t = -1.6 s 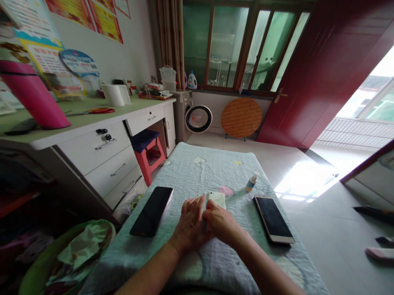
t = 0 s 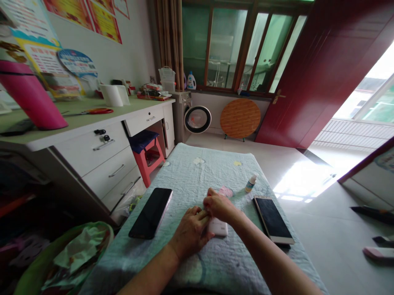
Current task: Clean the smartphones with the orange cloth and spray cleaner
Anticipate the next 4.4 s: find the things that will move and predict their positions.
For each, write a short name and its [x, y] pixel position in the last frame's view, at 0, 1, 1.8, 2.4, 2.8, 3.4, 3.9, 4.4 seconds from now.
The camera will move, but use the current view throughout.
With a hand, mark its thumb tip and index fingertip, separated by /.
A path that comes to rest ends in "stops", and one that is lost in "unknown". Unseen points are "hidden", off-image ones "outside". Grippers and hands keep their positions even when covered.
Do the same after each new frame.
orange cloth: [206, 206] [225, 196] [231, 240] [220, 221] [219, 197] [212, 206] [221, 228] [223, 222]
right hand: [208, 207]/[206, 209] [228, 197]/[223, 196] [231, 230]/[226, 233] [221, 218]/[218, 224] [218, 193]/[215, 195] [213, 204]/[208, 207] [221, 224]/[213, 227] [224, 216]/[218, 219]

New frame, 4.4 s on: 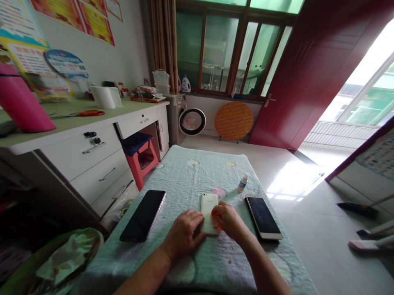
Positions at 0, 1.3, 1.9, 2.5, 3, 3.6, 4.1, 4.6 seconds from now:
orange cloth: [215, 221] [219, 238] [213, 234] [207, 230] [211, 235] [220, 233] [228, 232] [215, 218]
left hand: [210, 234]/[208, 221] [201, 224]/[208, 222] [205, 225]/[208, 223] [205, 224]/[208, 224] [205, 224]/[208, 223] [205, 224]/[208, 220] [208, 234]/[207, 221] [211, 236]/[209, 222]
right hand: [217, 215]/[211, 218] [217, 230]/[211, 236] [203, 230]/[198, 230] [211, 231]/[206, 230] [215, 231]/[210, 229] [204, 230]/[200, 228] [227, 224]/[224, 221] [214, 210]/[210, 213]

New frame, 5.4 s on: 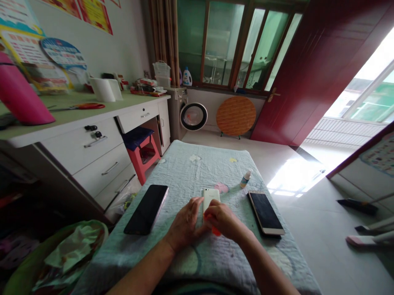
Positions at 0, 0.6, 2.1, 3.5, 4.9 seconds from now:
orange cloth: [214, 228] [216, 200] [222, 201] [219, 235] [216, 198]
left hand: [211, 226]/[205, 200] [214, 230]/[212, 213] [212, 230]/[210, 211] [204, 221]/[210, 212] [210, 228]/[211, 220]
right hand: [209, 217]/[205, 221] [215, 194]/[211, 195] [222, 192]/[220, 196] [219, 229]/[216, 233] [216, 191]/[212, 194]

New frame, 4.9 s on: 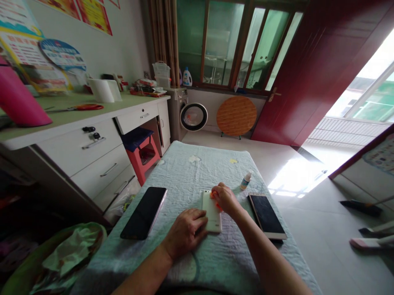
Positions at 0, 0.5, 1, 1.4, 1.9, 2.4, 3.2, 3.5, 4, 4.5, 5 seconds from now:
orange cloth: [216, 201] [208, 194] [202, 208] [202, 220] [201, 220] [205, 201] [203, 200] [203, 199] [203, 211] [204, 226] [206, 198]
left hand: [210, 232]/[210, 223] [209, 232]/[208, 208] [208, 230]/[195, 194] [206, 227]/[195, 194] [206, 227]/[195, 193] [210, 232]/[208, 211] [207, 230]/[212, 224] [206, 230]/[211, 224] [207, 228]/[208, 213] [208, 226]/[200, 203] [208, 231]/[211, 216]
right hand: [215, 194]/[212, 197] [209, 191]/[204, 193] [204, 210]/[202, 214] [203, 226]/[201, 229] [201, 225]/[200, 227] [206, 202]/[202, 204] [201, 225]/[201, 221] [204, 199]/[201, 203] [203, 209]/[202, 212] [205, 228]/[203, 231] [207, 197]/[201, 195]

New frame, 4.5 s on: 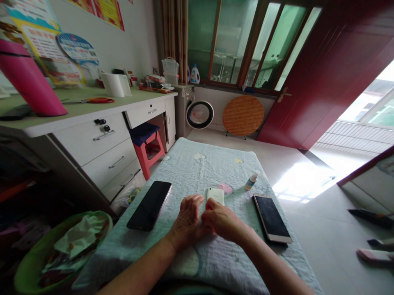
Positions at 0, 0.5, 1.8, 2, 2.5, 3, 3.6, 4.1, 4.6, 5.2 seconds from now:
orange cloth: [207, 223] [210, 196] [227, 230] [228, 243] [225, 233] [206, 224] [223, 205] [210, 198] [216, 226] [211, 195]
left hand: [212, 223]/[205, 200] [212, 228]/[215, 213] [211, 226]/[216, 215] [210, 227]/[215, 216] [206, 217]/[215, 215] [206, 216]/[214, 209] [212, 228]/[213, 222] [213, 226]/[212, 218] [213, 224]/[209, 214] [215, 228]/[214, 219]
right hand: [208, 225]/[207, 228] [211, 194]/[206, 193] [228, 217]/[223, 218] [230, 230]/[224, 232] [227, 232]/[222, 232] [206, 224]/[200, 221] [221, 198]/[217, 200] [211, 197]/[206, 199] [213, 215]/[208, 219] [210, 192]/[208, 194]

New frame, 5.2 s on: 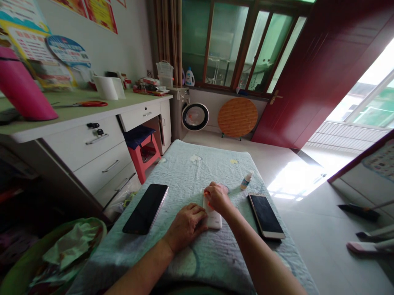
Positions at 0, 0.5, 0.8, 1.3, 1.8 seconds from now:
orange cloth: [207, 196] [205, 193] [204, 203] [214, 199] [221, 241]
right hand: [206, 193]/[204, 195] [205, 192]/[203, 196] [205, 200]/[202, 202] [213, 195]/[210, 197] [218, 228]/[212, 233]

